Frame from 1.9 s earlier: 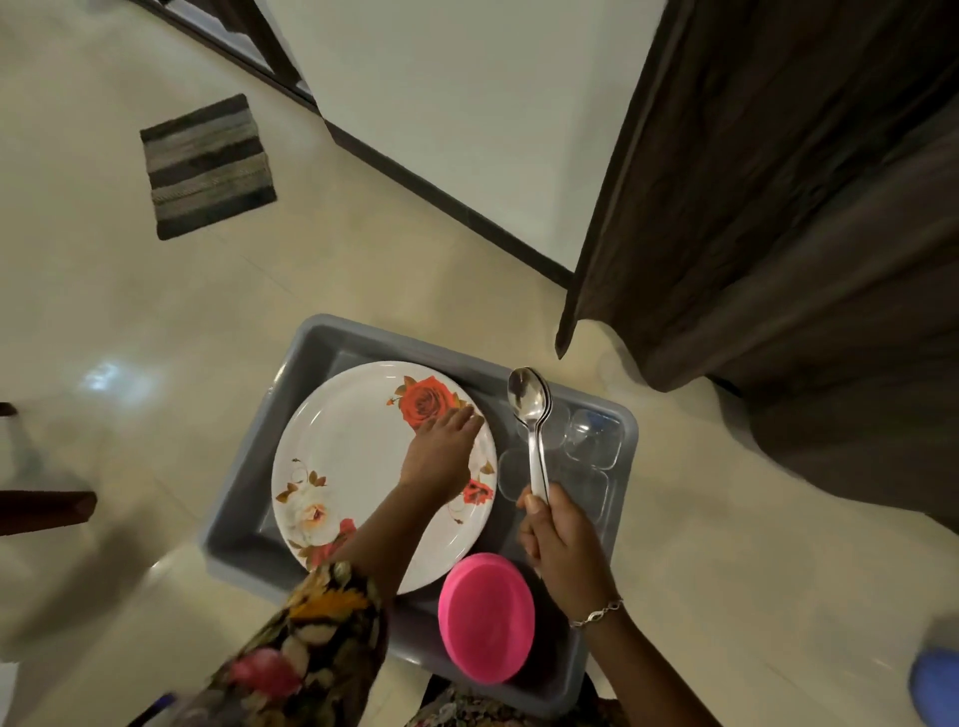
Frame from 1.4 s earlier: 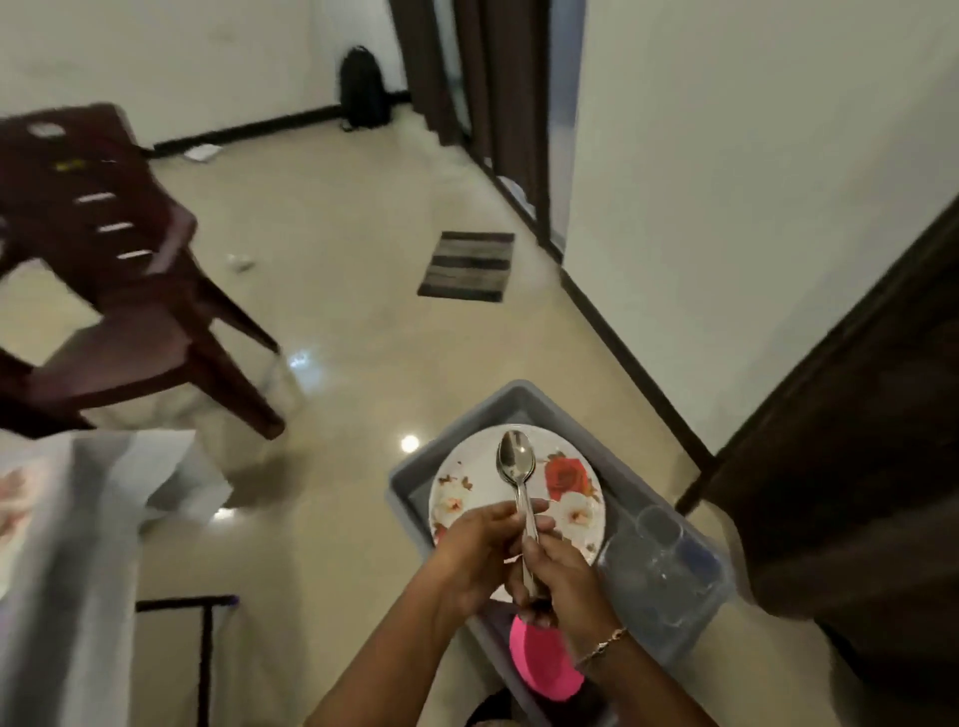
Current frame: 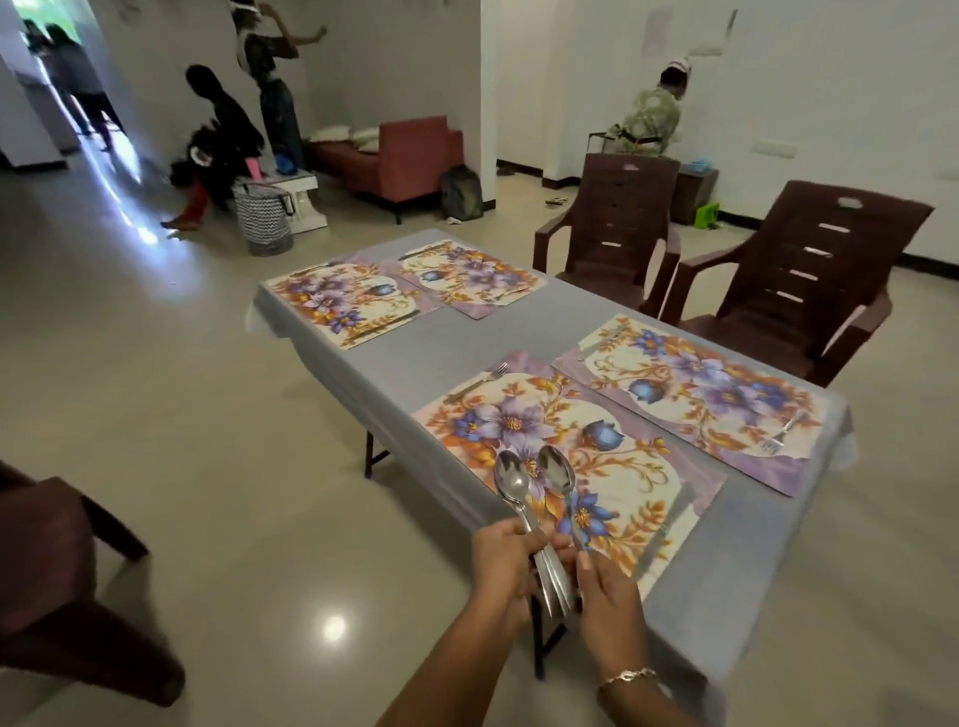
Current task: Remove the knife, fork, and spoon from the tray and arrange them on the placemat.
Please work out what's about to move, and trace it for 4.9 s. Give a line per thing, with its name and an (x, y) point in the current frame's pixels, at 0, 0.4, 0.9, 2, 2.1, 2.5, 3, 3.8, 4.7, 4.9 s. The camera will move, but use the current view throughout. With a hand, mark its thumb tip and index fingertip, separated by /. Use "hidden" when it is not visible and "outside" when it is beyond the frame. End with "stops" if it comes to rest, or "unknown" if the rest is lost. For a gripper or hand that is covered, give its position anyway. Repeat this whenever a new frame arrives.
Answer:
steel spoon: (569, 510) (612, 449) (698, 514) (659, 492) (663, 493) (682, 517) (681, 515) (687, 515) (672, 511) (671, 515)
steel spoon: (530, 522) (534, 450) (606, 454) (602, 461) (604, 464) (612, 479) (611, 481) (601, 479) (575, 471) (577, 469)
steel spoon: (530, 522) (534, 450) (606, 454) (602, 461) (604, 464) (612, 479) (611, 481) (601, 479) (575, 471) (577, 469)
steel spoon: (530, 522) (534, 450) (606, 454) (602, 461) (604, 464) (612, 479) (611, 481) (601, 479) (575, 471) (577, 469)
steel table knife: (665, 525) (665, 525) (665, 525) (668, 508) (669, 510) (662, 530) (662, 530) (658, 505) (646, 504) (646, 504)
left hand: (552, 530)/(560, 533) (545, 458)/(552, 457) (614, 463)/(621, 464) (604, 468)/(611, 470) (604, 471)/(611, 474) (612, 486)/(619, 491) (611, 488)/(618, 491) (597, 487)/(605, 492) (576, 477)/(582, 484) (579, 472)/(583, 479)
right hand: (579, 549)/(553, 553) (616, 482)/(597, 474) (699, 544)/(682, 549) (646, 511)/(655, 523) (655, 515)/(657, 528) (687, 553)/(673, 548) (673, 531)/(680, 539) (646, 521)/(663, 526) (677, 527)/(684, 531) (697, 531)/(696, 540)

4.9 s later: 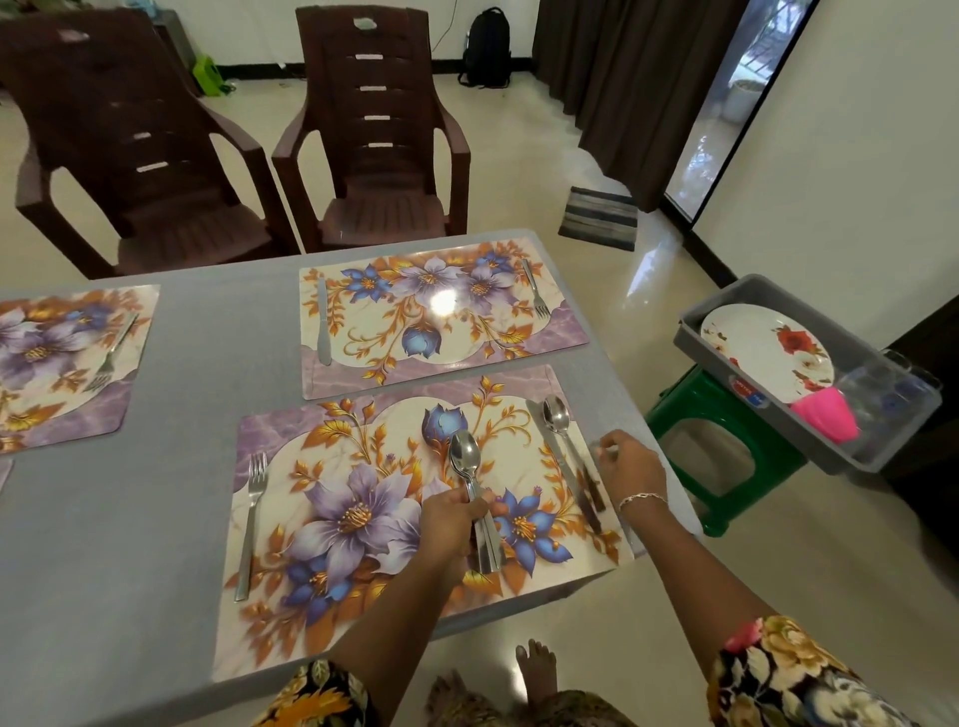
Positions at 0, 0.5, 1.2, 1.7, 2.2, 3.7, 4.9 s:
steel spoon: (477, 495) (432, 510) outside outside outside outside outside
steel spoon: (477, 495) (424, 517) outside outside outside outside outside
steel spoon: (477, 495) (421, 518) outside outside outside outside outside
left hand: (482, 497)/(492, 498) (448, 530)/(451, 527) outside outside outside outside outside
right hand: (601, 442)/(600, 446) (456, 506)/(458, 519) outside outside outside outside outside

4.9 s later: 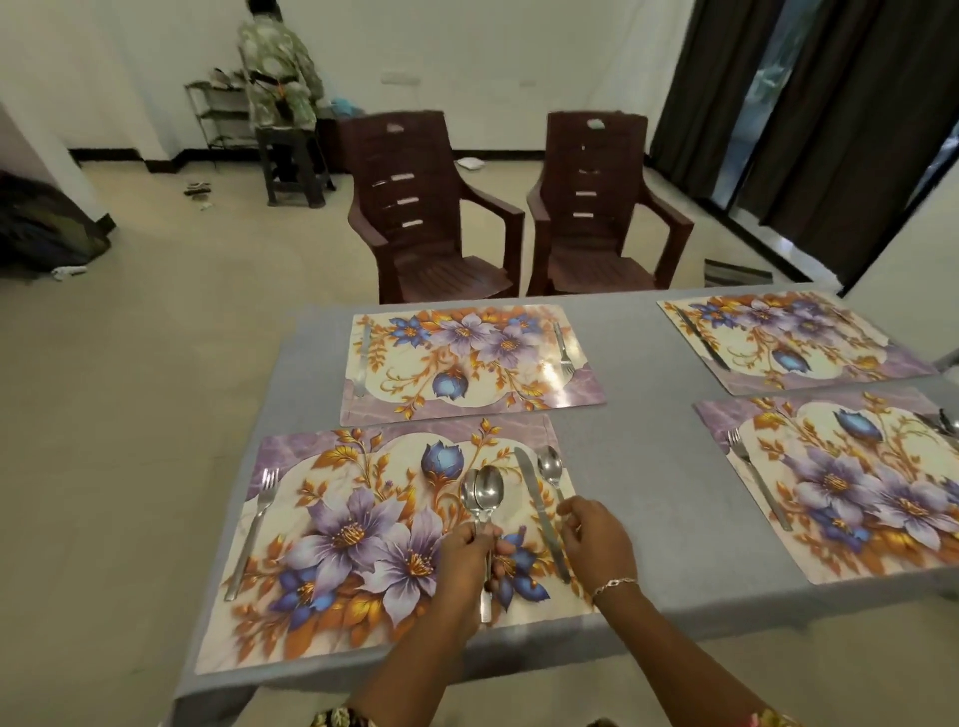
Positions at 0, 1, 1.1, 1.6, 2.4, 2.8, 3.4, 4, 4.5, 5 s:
steel spoon: (950, 424) (950, 424) (950, 424) (950, 424) (950, 424) (950, 424) outside outside outside outside
steel spoon: (487, 528) (470, 565) (474, 566) (547, 530) (861, 462) (862, 461) (882, 472) (897, 488) (862, 482) (848, 485)
steel spoon: (481, 528) (462, 566) (467, 566) (539, 529) (855, 461) (857, 460) (876, 470) (890, 486) (856, 481) (842, 484)
steel table knife: hidden hidden hidden (954, 444) (954, 444) (954, 444) outside outside outside outside
left hand: (486, 538)/(501, 539) (471, 571)/(487, 577) (476, 567)/(492, 577) (546, 537)/(562, 541) (862, 468)/(883, 476) (862, 470)/(879, 475) (880, 483)/(903, 484) (890, 497)/(918, 499) (858, 488)/(884, 492) (850, 492)/(868, 492)
right hand: (558, 513)/(559, 501) (527, 580)/(537, 518) (531, 590)/(538, 520) (608, 543)/(605, 534) outside outside outside outside outside outside/(955, 463)

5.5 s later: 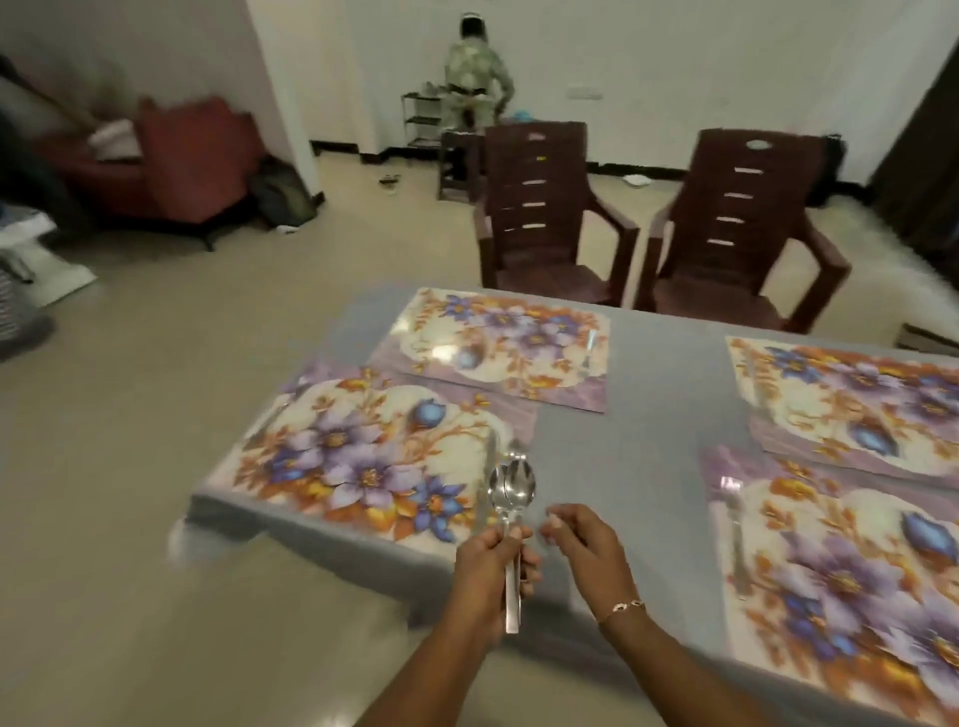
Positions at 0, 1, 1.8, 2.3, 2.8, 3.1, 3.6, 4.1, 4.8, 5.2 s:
steel spoon: (514, 529) (44, 430) (70, 315) (200, 240) (334, 216) (386, 208) (435, 231) (420, 282) (441, 335) (396, 327)
steel spoon: (508, 529) (29, 434) (66, 317) (188, 245) (326, 211) (387, 199) (452, 225) (468, 261) (473, 313) (456, 315)
steel table knife: (408, 327) (408, 327) (408, 327) (408, 327) (408, 327) (408, 327) (408, 327) (408, 327) (414, 332) (429, 302)
left hand: (524, 534)/(535, 539) (47, 432)/(59, 428) (77, 322)/(75, 321) (196, 246)/(196, 248) (326, 214)/(329, 214) (388, 200)/(390, 201) (452, 228)/(449, 226) (467, 264)/(457, 260) (470, 316)/(465, 309) (453, 315)/(449, 311)
right hand: (548, 524)/(541, 521) (35, 433)/(13, 433) (77, 324)/(64, 316) (200, 242)/(198, 242) (341, 229)/(338, 221) (388, 224)/(390, 215) (437, 243)/(441, 239) (418, 288)/(424, 286) (432, 324)/(424, 342) (403, 323)/(409, 326)

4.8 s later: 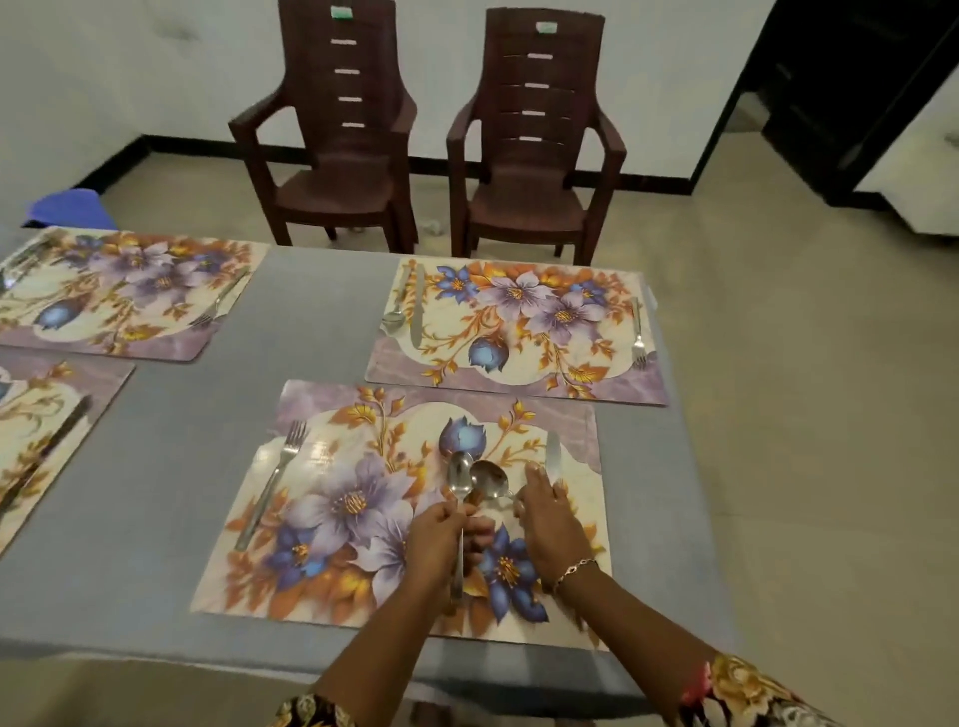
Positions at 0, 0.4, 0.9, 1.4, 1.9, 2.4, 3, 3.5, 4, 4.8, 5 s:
steel spoon: (512, 496) (584, 474) (583, 501) (581, 495) (590, 529) (590, 529) hidden hidden hidden hidden hidden
steel spoon: (460, 513) (489, 501) (513, 484) (492, 493) (488, 496) (414, 526) outside outside outside outside outside
steel table knife: (553, 477) (547, 514) (547, 514) (552, 482) (560, 518) (560, 518) hidden hidden hidden hidden hidden
steel table knife: (45, 454) (45, 454) (45, 454) (45, 454) (45, 454) (45, 454) (45, 454) (45, 454) outside outside outside
left hand: (465, 512)/(477, 517) (496, 503)/(506, 507) (522, 492)/(526, 494) (497, 500)/(507, 506) (494, 504)/(504, 509) (420, 533)/(435, 536) outside outside (11, 470)/(49, 430) outside/(24, 481) outside/(25, 488)
right hand: (537, 520)/(529, 461) (578, 482)/(567, 489) (596, 496)/(592, 495) (526, 536)/(549, 518) (532, 569)/(552, 548) (446, 551)/(445, 541) outside outside (40, 454)/(13, 462) (6, 474)/outside (9, 482)/outside

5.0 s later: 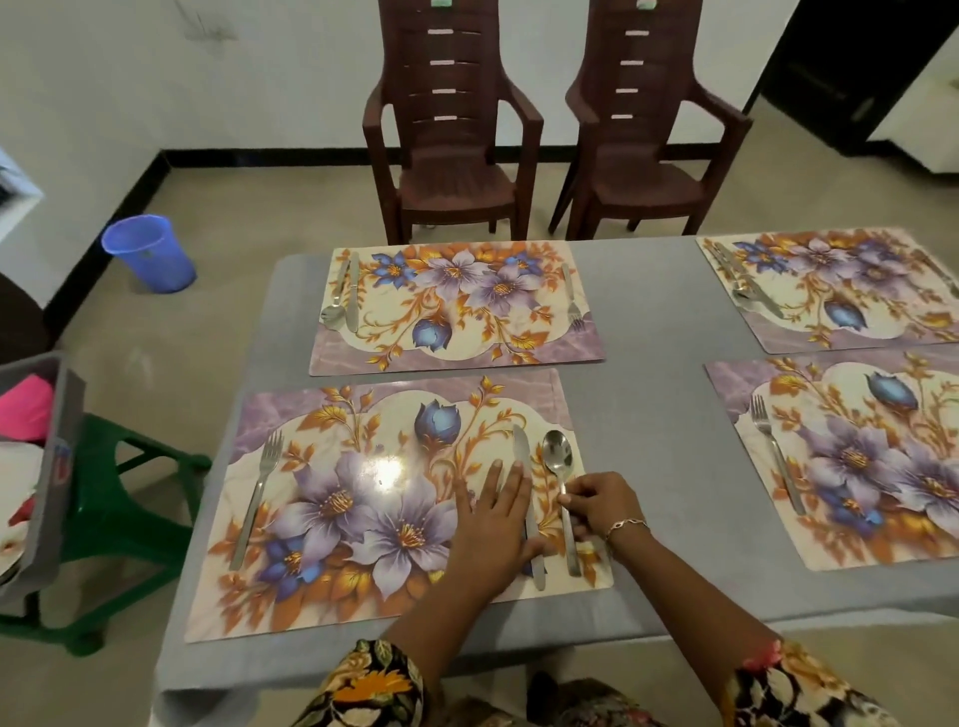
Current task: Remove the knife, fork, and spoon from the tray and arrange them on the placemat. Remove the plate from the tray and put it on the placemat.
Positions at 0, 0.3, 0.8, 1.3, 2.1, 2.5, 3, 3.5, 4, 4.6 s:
white plate with rose pattern: (12, 502) (12, 502) (12, 502) (12, 502) (12, 502) (12, 502) (12, 502) (12, 502) outside (3, 537)
left hand: (553, 528)/(516, 506) (566, 540)/(529, 506) (555, 525)/(519, 498) (421, 529)/(409, 532) outside outside outside outside outside outside
right hand: (560, 497)/(561, 502) (565, 497)/(571, 502) (581, 478)/(589, 503) (503, 500)/(506, 509) (177, 614)/(162, 612) outside outside outside (11, 456)/(25, 450) (37, 464)/(56, 449)

